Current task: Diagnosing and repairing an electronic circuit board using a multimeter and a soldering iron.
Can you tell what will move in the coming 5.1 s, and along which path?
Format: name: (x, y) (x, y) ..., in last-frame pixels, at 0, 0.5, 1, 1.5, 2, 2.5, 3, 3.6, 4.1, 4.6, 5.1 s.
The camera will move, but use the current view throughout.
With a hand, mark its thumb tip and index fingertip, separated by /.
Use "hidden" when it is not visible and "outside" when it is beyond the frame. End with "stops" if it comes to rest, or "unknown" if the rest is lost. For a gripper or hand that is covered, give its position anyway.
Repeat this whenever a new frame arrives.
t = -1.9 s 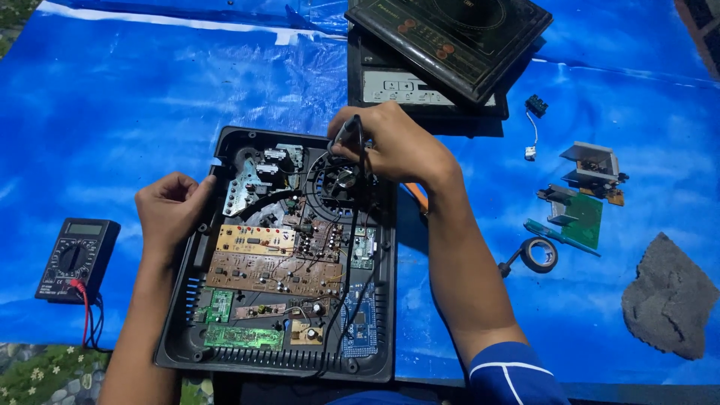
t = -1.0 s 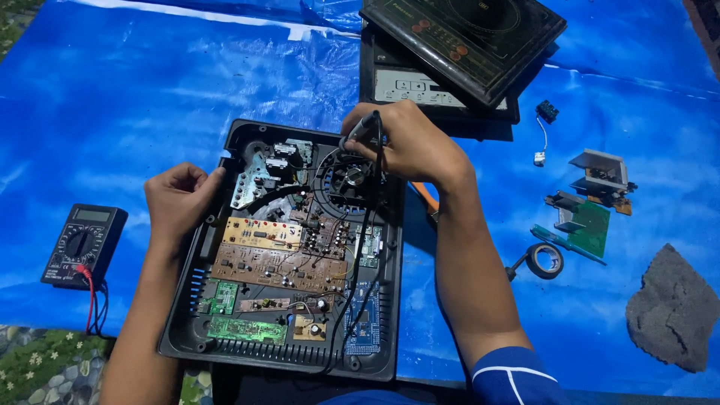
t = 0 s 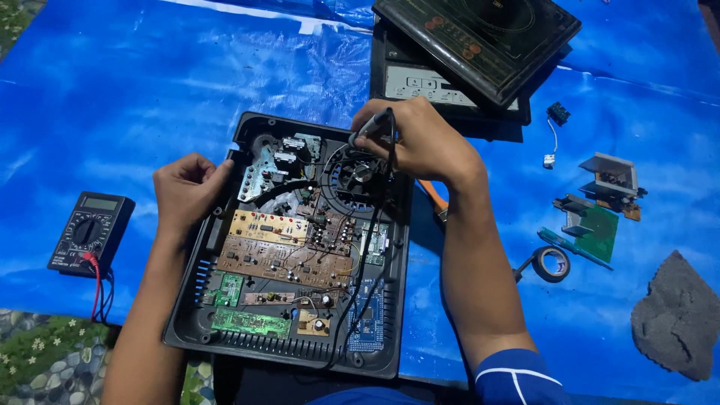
grey soldering iron with black cord: (371, 126) (367, 128) (373, 127) (366, 130) (375, 132) (398, 153) (397, 187) (387, 189) (384, 191) (385, 195) (386, 202)
right hand: (360, 141)/(354, 126) (358, 140)/(351, 127) (360, 141)/(355, 128) (360, 144)/(352, 130) (364, 146)/(357, 133) (382, 176)/(382, 156) (388, 219)/(387, 201) (386, 221)/(379, 210) (390, 219)/(379, 210) (389, 222)/(379, 210) (405, 223)/(382, 216)

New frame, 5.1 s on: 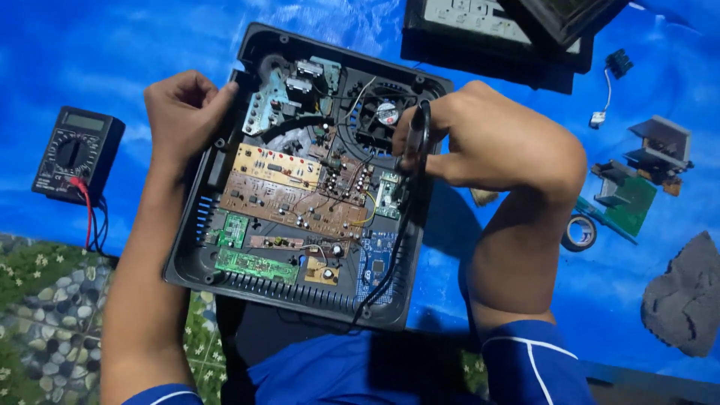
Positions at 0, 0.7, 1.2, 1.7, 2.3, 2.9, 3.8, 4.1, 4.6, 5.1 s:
grey soldering iron with black cord: (414, 137) (428, 146) (428, 143) (432, 141) (431, 147) (432, 140) stops
left hand: (229, 87)/(218, 105) (242, 102)/(229, 116) (248, 102)/(233, 120) (239, 105)/(229, 121) (232, 104)/(222, 123) (227, 97)/(219, 118) stops
right hand: (435, 165)/(406, 154) (415, 177)/(421, 157) (414, 170)/(421, 156) (409, 168)/(421, 154) (413, 179)/(415, 160) (411, 176)/(414, 156) (405, 176)/(410, 152) stops

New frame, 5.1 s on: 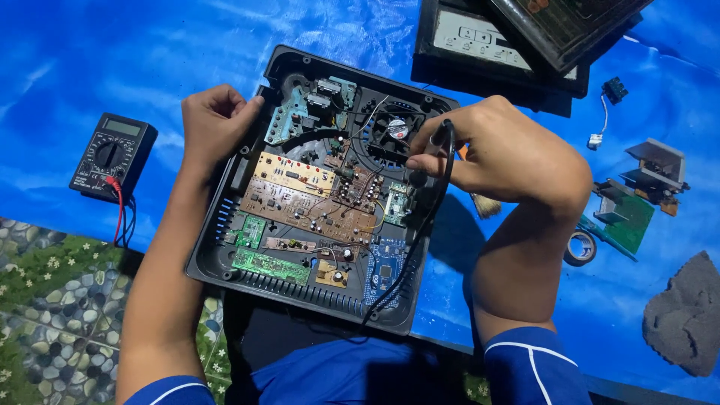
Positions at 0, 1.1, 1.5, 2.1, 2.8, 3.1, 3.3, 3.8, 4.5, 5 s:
grey soldering iron with black cord: (438, 138) (435, 138) (434, 140) (428, 144) (421, 131) (414, 125) (409, 121) stops
left hand: (256, 101)/(246, 117) (255, 102)/(250, 102) (254, 100)/(251, 95) stops
right hand: (410, 172)/(419, 156) (408, 173)/(420, 155) (412, 174)/(417, 154) (410, 173)/(416, 154) (404, 143)/(412, 130) (396, 139)/(404, 123) (390, 132)/(397, 119) (390, 130)/(394, 116) stops

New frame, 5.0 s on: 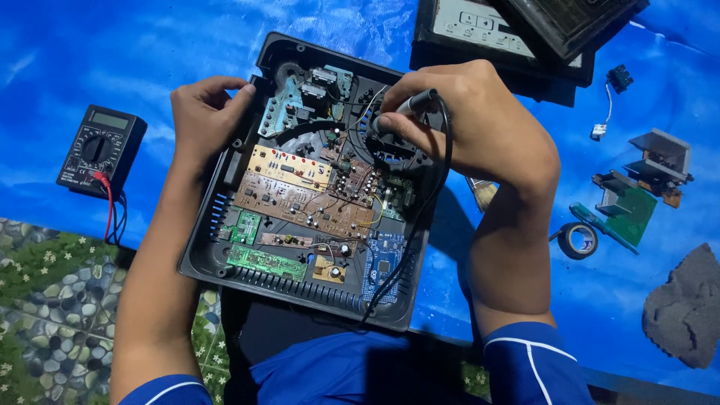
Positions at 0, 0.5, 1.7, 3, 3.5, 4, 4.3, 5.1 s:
grey soldering iron with black cord: (404, 109) (402, 110) (393, 106) (387, 110) (386, 111) (385, 109) (388, 115) (393, 109)
right hand: (386, 124)/(391, 105) (381, 125)/(385, 102) (369, 127)/(380, 100) (365, 131)/(376, 106) (363, 134)/(373, 106) (362, 132)/(374, 106) (364, 137)/(373, 108) (370, 129)/(380, 102)

